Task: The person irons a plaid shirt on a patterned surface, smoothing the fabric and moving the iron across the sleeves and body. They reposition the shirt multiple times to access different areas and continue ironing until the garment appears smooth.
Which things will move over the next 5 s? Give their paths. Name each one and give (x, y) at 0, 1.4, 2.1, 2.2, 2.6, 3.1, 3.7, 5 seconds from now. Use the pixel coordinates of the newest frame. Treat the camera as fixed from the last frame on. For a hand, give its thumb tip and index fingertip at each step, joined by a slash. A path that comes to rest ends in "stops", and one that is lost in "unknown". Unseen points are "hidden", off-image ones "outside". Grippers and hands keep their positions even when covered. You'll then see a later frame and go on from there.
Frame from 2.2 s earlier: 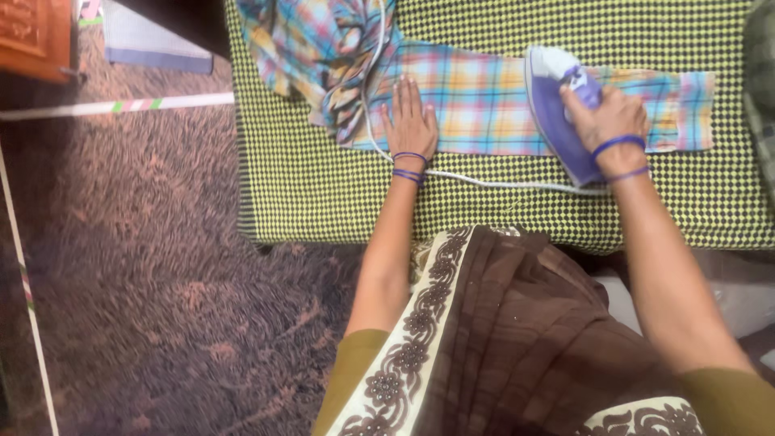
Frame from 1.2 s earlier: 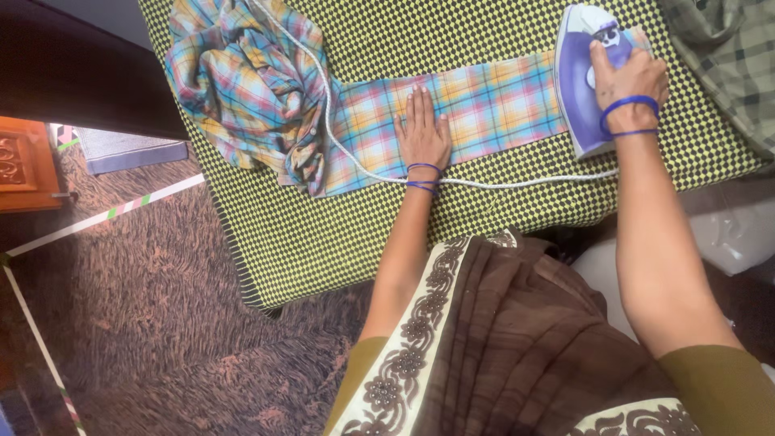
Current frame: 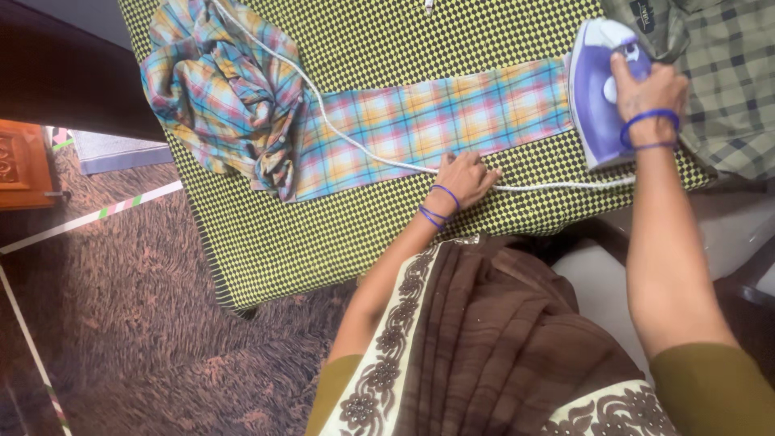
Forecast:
purple and white iron: (605, 90) (553, 121) (521, 136) (505, 119) (498, 151) (450, 106) (438, 134) (392, 141)
multicolored plaid shirt: (297, 119) (305, 132) (303, 136) (302, 140) (311, 137) (319, 141) (340, 133) (358, 108)
left hand: (499, 174)/(478, 180) (450, 177)/(439, 191) (433, 180)/(421, 193) (432, 180)/(421, 192) (419, 176)/(416, 189) (413, 178)/(413, 188) (411, 179)/(411, 185) (357, 188)/(346, 180)
right hand: (616, 61)/(643, 78) (545, 105)/(580, 109) (510, 124)/(542, 133) (496, 103)/(526, 111) (486, 144)/(521, 141) (437, 91)/(471, 88) (423, 127)/(460, 116) (373, 146)/(409, 124)

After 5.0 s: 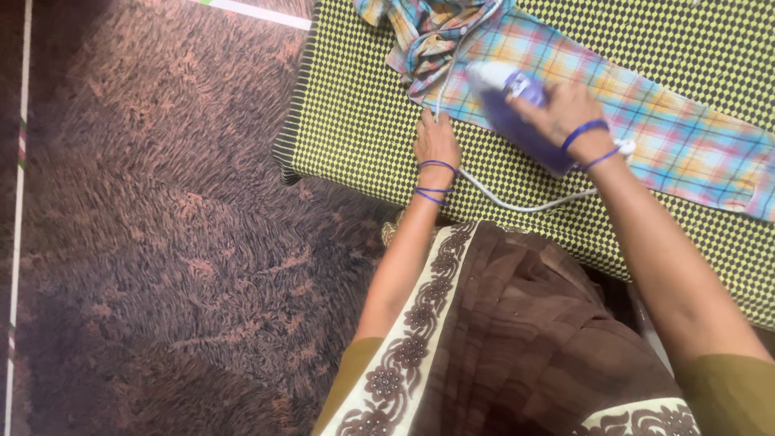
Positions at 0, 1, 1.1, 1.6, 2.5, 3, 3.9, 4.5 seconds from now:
purple and white iron: (523, 111) (486, 122) (494, 121) (533, 122) (401, 99) (358, 87) (326, 71) (322, 67)
left hand: (446, 133)/(442, 119) (424, 127)/(423, 113) (422, 127)/(422, 113) (449, 114)/(427, 75) (303, 143)/(296, 138) (383, 115)/(374, 111) (352, 107)/(329, 88) (346, 102)/(319, 85)
right hand: (509, 103)/(544, 108) (476, 125)/(516, 114) (486, 124)/(526, 113) (525, 112)/(563, 116) (424, 132)/(429, 100) (387, 141)/(393, 115) (494, 146)/(498, 117) (534, 129)/(532, 126)

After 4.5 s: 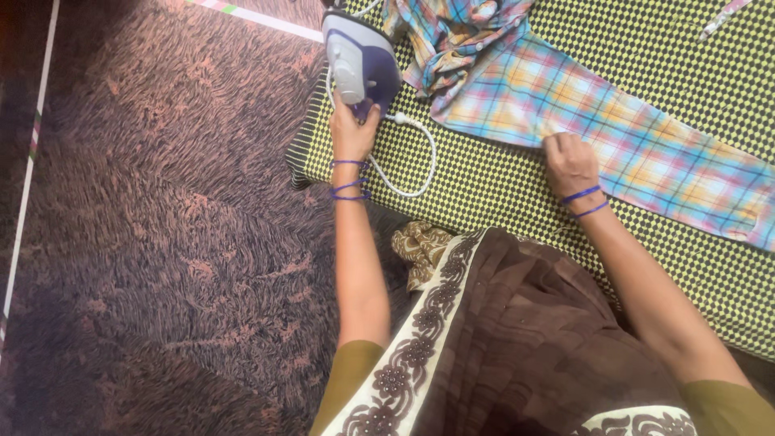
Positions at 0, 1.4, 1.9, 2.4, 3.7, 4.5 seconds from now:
purple and white iron: (361, 68) (364, 109) stops
multicolored plaid shirt: (533, 85) (625, 109) (636, 139) (634, 134) (631, 139) (641, 141)
left hand: (377, 104)/(352, 86) (554, 171)/(566, 148) (608, 217)/(605, 191) (566, 177)/(548, 139) (528, 165)/(534, 157) (572, 166)/(551, 149)
right hand: (553, 145)/(551, 141) (759, 195)/(756, 198) (622, 196)/(610, 212) (644, 202)/(654, 195) (701, 216)/(688, 203) (677, 211)/(670, 200)

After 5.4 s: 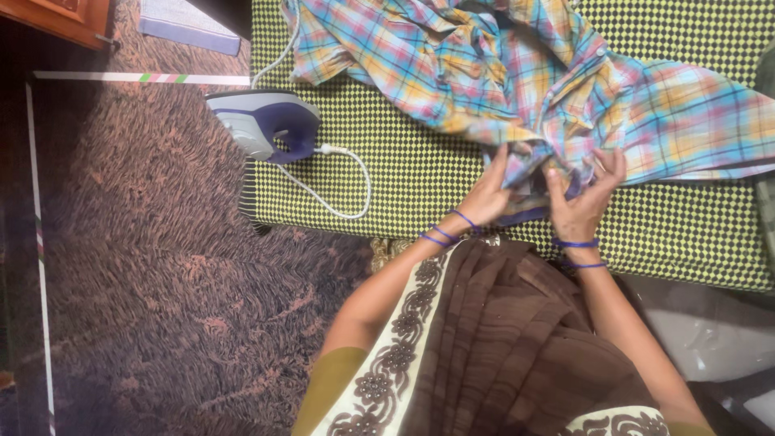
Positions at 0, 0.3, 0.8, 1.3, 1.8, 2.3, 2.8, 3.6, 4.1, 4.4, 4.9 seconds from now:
multicolored plaid shirt: (545, 91) (547, 84) (536, 96) (546, 91) (555, 85) (569, 82) (602, 83) (592, 85) (590, 78) (621, 51) (629, 71)
left hand: (510, 188)/(502, 140) (546, 150)/(512, 113) (496, 125)/(439, 112) (426, 106)/(385, 120) (358, 51)/(342, 57) outside (461, 101)/(445, 69) (431, 165)/(418, 160) (437, 137)/(429, 122) (420, 126)/(417, 111) (387, 74)/(376, 69)
right hand: (551, 171)/(616, 148) (524, 200)/(568, 170) (613, 179)/(601, 171) (629, 213)/(692, 144) (581, 170)/(569, 148) (634, 120)/(632, 121) (743, 77)/(728, 69) (533, 47)/outside (516, 71)/(527, 40) (643, 25)/outside (575, 133)/(565, 91)

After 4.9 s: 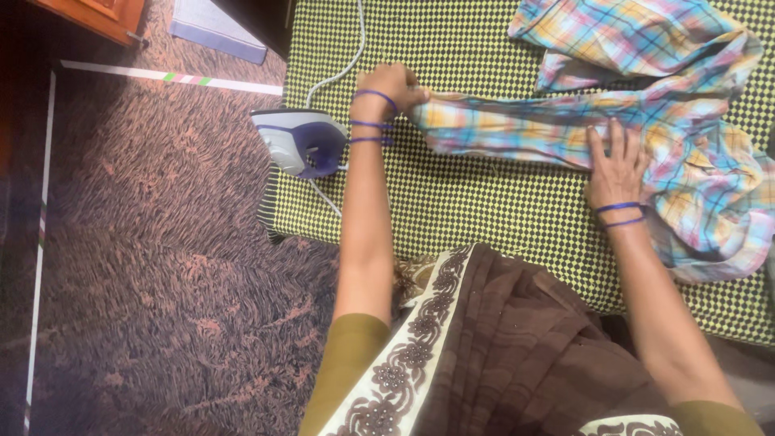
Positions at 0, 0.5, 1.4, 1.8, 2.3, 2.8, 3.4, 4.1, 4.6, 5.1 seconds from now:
multicolored plaid shirt: (660, 121) (659, 125) (667, 130) (664, 133) (650, 101) (658, 76) (668, 85) (641, 125) (650, 139) (657, 131)
left hand: (424, 95)/(413, 88) (416, 85)/(405, 83) (397, 93)/(369, 72) (388, 73)/(383, 68) (369, 40)/(360, 47) (361, 36)/(353, 46) (376, 25)/(368, 25) (591, 124)/(615, 101) (598, 149)/(615, 99) (592, 161)/(611, 107)
right hand: (598, 172)/(593, 131) (593, 176)/(592, 153) (628, 201)/(623, 187) (612, 204)/(614, 187) (577, 170)/(596, 149) (608, 94)/(616, 94) (610, 86)/(619, 85) (593, 185)/(598, 186) (631, 197)/(648, 191) (697, 226)/(712, 223)

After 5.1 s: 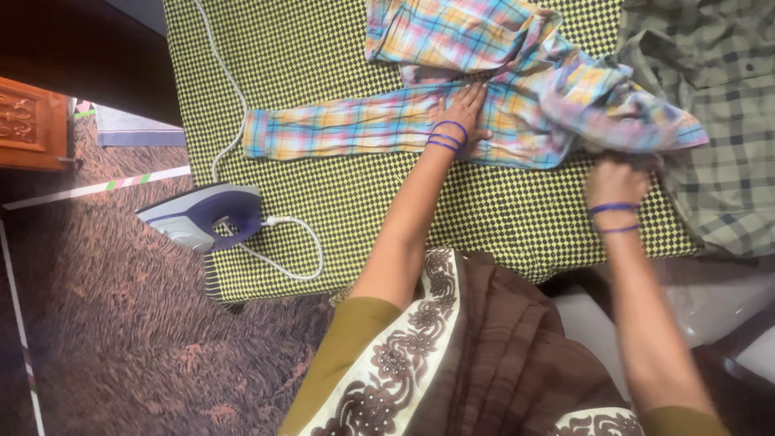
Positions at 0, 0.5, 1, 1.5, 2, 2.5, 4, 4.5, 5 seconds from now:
multicolored plaid shirt: (527, 91) (526, 91) (528, 91) (522, 101) (522, 100) (509, 87) (480, 38) (486, 45) (477, 52)
left hand: (489, 135)/(484, 83) (504, 141)/(499, 83) (509, 155)/(495, 80) (500, 160)/(496, 82) (399, 129)/(378, 101) (323, 149)/(303, 148) (249, 109)/(248, 118) (261, 102)/(245, 107) (392, 120)/(367, 99)
right hand: (593, 161)/(605, 153) (565, 149)/(547, 157) (550, 159)/(545, 148) (532, 176)/(521, 165) (529, 176)/(526, 170) (467, 133)/(469, 110) (453, 117)/(457, 72) (459, 118)/(466, 69) (460, 121)/(470, 71)

